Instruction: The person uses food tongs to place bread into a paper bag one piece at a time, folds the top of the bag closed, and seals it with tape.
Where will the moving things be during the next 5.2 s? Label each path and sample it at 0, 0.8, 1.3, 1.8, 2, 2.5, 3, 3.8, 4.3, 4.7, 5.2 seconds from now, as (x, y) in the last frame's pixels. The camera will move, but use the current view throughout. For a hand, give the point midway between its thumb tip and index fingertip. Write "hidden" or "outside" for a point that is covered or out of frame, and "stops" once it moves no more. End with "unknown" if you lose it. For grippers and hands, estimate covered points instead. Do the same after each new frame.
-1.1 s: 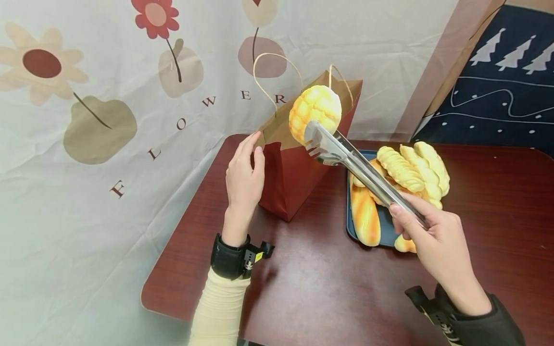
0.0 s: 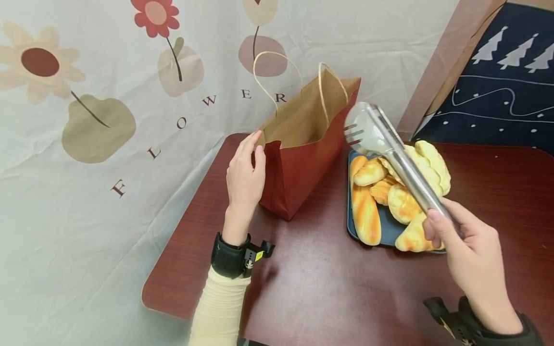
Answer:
metal food tongs: (403, 165) (452, 186) (451, 201) (444, 207) (445, 209) (445, 211) (446, 210) (448, 211) (451, 214) (451, 212) (456, 208)
long pale ridged bread: (396, 169) (396, 169) (396, 169) (396, 169) (396, 169) (396, 169) (396, 169) (402, 167) (402, 168) (399, 161) (399, 151)
right hand: (432, 211) (475, 228) (477, 230) (475, 233) (476, 233) (478, 234) (477, 233) (479, 234) (481, 236) (482, 233) (490, 231)

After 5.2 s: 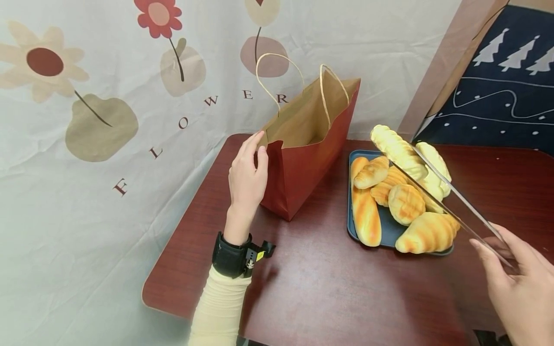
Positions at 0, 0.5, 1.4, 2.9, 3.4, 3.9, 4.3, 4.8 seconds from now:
metal food tongs: (456, 210) (462, 205) (423, 174) (369, 161) (382, 158) (441, 162) (463, 183) (463, 197)
long pale ridged bread: (399, 152) (399, 140) (340, 100) (311, 125) (287, 142) stops
right hand: (490, 233) (495, 230) (459, 202) (400, 183) (413, 184) (466, 194) (486, 210) (490, 223)

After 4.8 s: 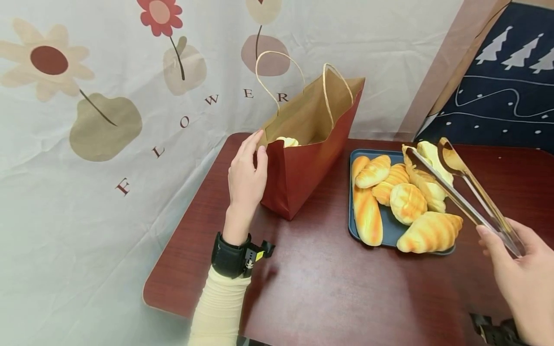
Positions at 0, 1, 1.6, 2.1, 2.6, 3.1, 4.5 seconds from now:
metal food tongs: (466, 197) (467, 209) (468, 209) (466, 209) (465, 208) (464, 209) (476, 212)
right hand: (493, 223) (496, 234) (496, 235) (494, 234) (493, 235) (492, 237) (498, 237)

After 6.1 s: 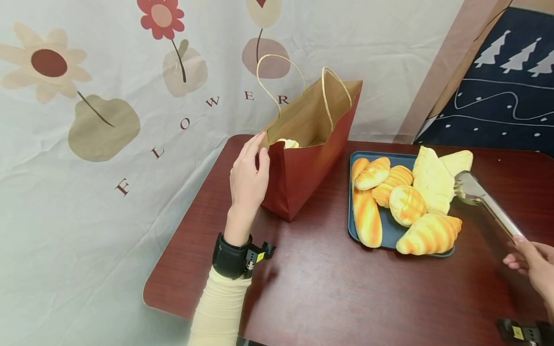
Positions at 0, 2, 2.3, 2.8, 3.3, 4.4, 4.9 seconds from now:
metal food tongs: (495, 211) hidden (517, 174) (488, 148) (447, 119) (381, 142) (423, 141)
pale triangular bread: (456, 164) hidden (450, 118) (412, 86) (357, 59) (303, 93) (299, 131)

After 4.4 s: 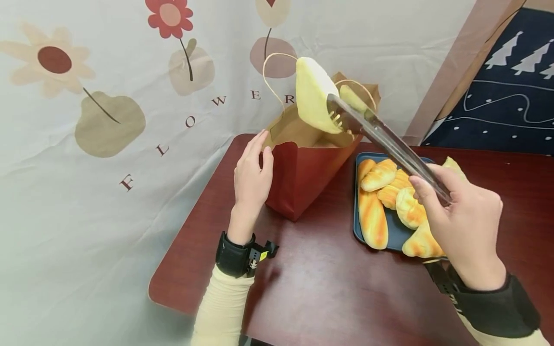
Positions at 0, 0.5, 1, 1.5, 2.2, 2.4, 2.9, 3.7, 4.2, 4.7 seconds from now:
metal food tongs: (390, 144) (432, 144) (515, 186) (489, 223) (492, 224) (496, 223) (505, 219) (481, 199) (469, 192) (464, 182)
pale triangular bread: (316, 96) (311, 134) (311, 134) hidden hidden hidden hidden hidden hidden hidden
flat scalloped pastry: (453, 168) (453, 168) (453, 168) (453, 168) (473, 195) (478, 198) (483, 191) (459, 167) (444, 157) (440, 145)
right hand: (420, 175) (462, 189) (538, 229) (526, 247) (530, 252) (531, 252) (524, 251) (511, 237) (495, 235) (492, 229)

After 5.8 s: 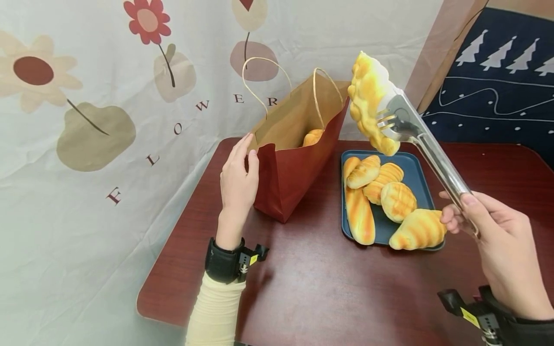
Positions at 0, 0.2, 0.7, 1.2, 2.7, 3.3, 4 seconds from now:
metal food tongs: (430, 151) (427, 146) (408, 131) (394, 122) (351, 144) (356, 150) (359, 153)
flat scalloped pastry: (373, 103) (369, 97) (347, 81) (329, 69) (295, 99) (298, 107) (298, 121)
right hand: (459, 197) (455, 192) (437, 179) (422, 170) (373, 180) (381, 185) (385, 187)

